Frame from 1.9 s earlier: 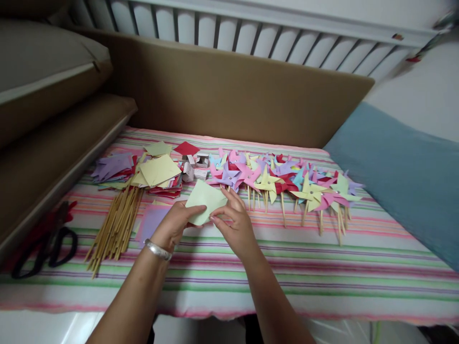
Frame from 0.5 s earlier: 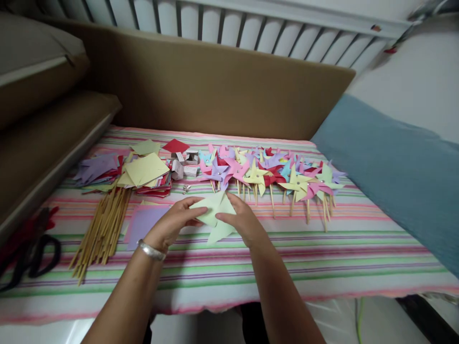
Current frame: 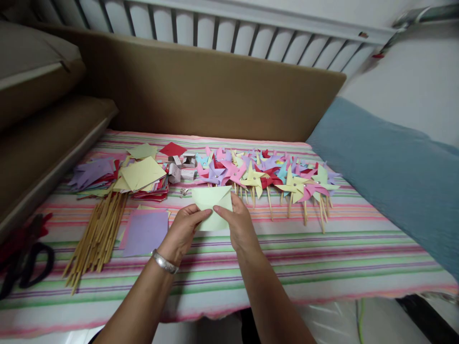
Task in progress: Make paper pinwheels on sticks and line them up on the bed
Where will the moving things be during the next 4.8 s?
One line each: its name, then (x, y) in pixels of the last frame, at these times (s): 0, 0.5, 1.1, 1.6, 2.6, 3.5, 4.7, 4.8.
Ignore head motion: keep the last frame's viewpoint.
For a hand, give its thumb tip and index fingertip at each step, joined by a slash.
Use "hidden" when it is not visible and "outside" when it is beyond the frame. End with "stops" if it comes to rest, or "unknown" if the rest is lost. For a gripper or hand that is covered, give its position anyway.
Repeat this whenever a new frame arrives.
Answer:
light green pinwheel paper: (212, 206) (194, 204) (189, 203) (202, 205) (206, 218) (221, 213) (189, 203) (191, 203)
left hand: (214, 210)/(214, 207) (194, 204)/(193, 201) (189, 204)/(190, 201) (203, 211)/(204, 208) (203, 223)/(207, 222) (217, 214)/(218, 207) (189, 202)/(190, 198) (191, 202)/(193, 197)
right hand: (216, 205)/(219, 191) (212, 206)/(219, 187) (201, 221)/(196, 222) (205, 214)/(204, 215) (217, 215)/(219, 194) (222, 209)/(223, 197) (207, 218)/(200, 218) (205, 218)/(200, 219)

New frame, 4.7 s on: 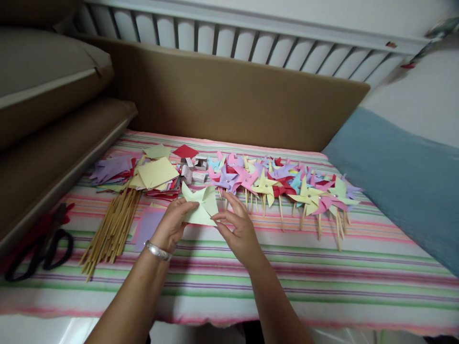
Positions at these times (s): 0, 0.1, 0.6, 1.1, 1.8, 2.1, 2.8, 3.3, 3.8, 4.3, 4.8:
light green pinwheel paper: (202, 204) (203, 205) (212, 210) (213, 213) (215, 220) (224, 235) (226, 215) (218, 215) (196, 205) stops
left hand: (201, 203)/(202, 200) (204, 204)/(205, 200) (217, 213)/(217, 209) (220, 215)/(220, 212) (217, 223)/(217, 221) (222, 238)/(221, 240) (225, 217)/(224, 214) (220, 213)/(220, 210) (198, 204)/(197, 204) (198, 205)/(198, 203) (201, 206)/(201, 203)
right hand: (218, 221)/(211, 221) (216, 221)/(212, 222) (219, 215)/(219, 218) (220, 217)/(219, 219) (228, 218)/(232, 197) (227, 235)/(220, 209) (228, 213)/(235, 194) (221, 212)/(228, 194) (211, 229)/(205, 209) (214, 221)/(206, 216) (214, 221)/(207, 219)

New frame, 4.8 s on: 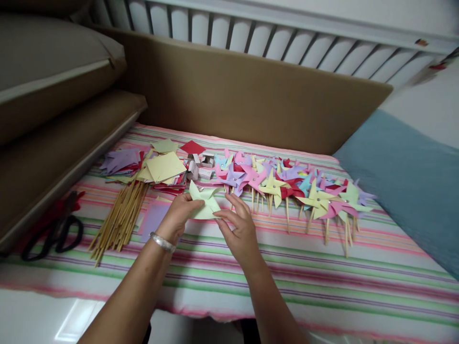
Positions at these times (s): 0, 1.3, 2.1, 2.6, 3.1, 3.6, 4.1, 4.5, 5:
light green pinwheel paper: (204, 202) (214, 209) (213, 212) (202, 222) (120, 186) (123, 186) (130, 191) (138, 192) (151, 201)
small metal pin: hidden hidden hidden hidden hidden (194, 209) (198, 215) (195, 218) (182, 215)
left hand: (208, 202)/(208, 199) (219, 212)/(221, 208) (215, 214)/(218, 206) (203, 225)/(208, 215) (123, 189)/(123, 180) (122, 189)/(126, 178) (130, 193)/(135, 183) (137, 195)/(144, 187) (150, 201)/(157, 193)
right hand: (220, 217)/(213, 215) (221, 215)/(219, 217) (218, 212)/(224, 196) (212, 222)/(225, 201) (199, 197)/(196, 194) (197, 207)/(196, 211) (204, 215)/(199, 214) (197, 218)/(193, 218) (184, 216)/(184, 213)

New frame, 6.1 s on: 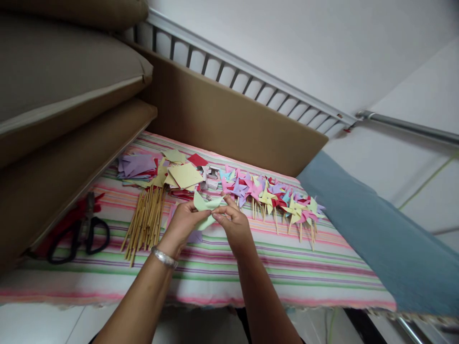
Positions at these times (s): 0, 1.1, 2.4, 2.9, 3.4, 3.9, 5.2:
light green pinwheel paper: (208, 209) (210, 213) (209, 214) (211, 214) (211, 214) (211, 214) (236, 216)
left hand: (215, 210)/(214, 204) (216, 215)/(214, 210) (216, 217)/(215, 210) (217, 217)/(215, 212) (217, 217)/(215, 212) (215, 217)/(214, 211) (230, 217)/(230, 214)

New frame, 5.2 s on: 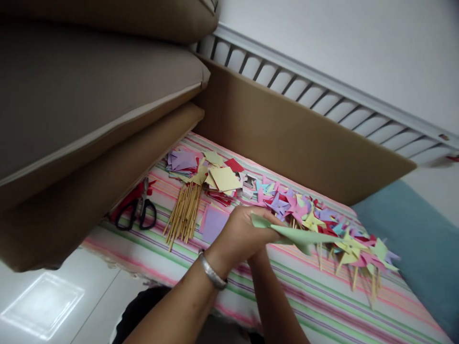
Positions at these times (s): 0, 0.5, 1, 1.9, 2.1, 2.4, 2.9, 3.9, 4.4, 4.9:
light green pinwheel paper: (298, 235) (308, 256) (236, 193) (332, 253) (349, 262) (350, 261) (344, 255) stops
wooden stick: hidden hidden (220, 245) (327, 236) (332, 241) (338, 244) (336, 244) stops
left hand: (290, 234)/(289, 230) (301, 246)/(301, 246) (242, 196)/(243, 189) (309, 242)/(312, 246) (322, 249)/(325, 251) (324, 248)/(332, 250) (319, 244)/(328, 245) (322, 244)/(326, 244) (326, 246)/(326, 246) (325, 246)/(325, 245)

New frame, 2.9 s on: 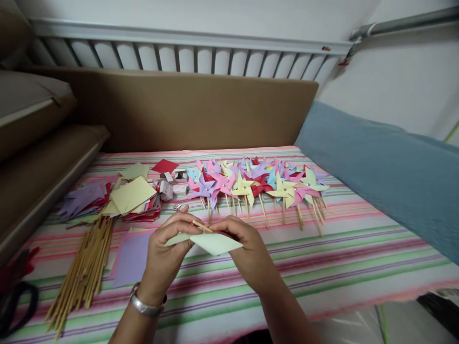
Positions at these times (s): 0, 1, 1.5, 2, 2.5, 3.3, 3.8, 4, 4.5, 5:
light green pinwheel paper: (210, 243) (210, 242) (211, 243) (209, 243) (209, 242) (177, 217) (195, 199) (236, 182) (263, 184) (264, 188)
wooden stick: (207, 229) (205, 229) (206, 230) (205, 230) (202, 231) (212, 230) (220, 222) (248, 210) (270, 214) (269, 214)
left hand: (200, 236)/(202, 234) (200, 236)/(201, 235) (202, 237)/(201, 236) (200, 237)/(198, 238) (199, 237)/(198, 239) (184, 218)/(171, 207) (181, 212)/(168, 195) (178, 211)/(166, 196) (194, 215)/(182, 200) (120, 208)/(109, 202)
right hand: (219, 233)/(208, 233) (219, 235)/(206, 232) (220, 237)/(206, 233) (220, 238)/(205, 232) (217, 235)/(204, 234) (219, 235)/(209, 229) (230, 230)/(230, 235) (255, 225)/(256, 228) (275, 227)/(275, 231) (259, 219)/(257, 221)

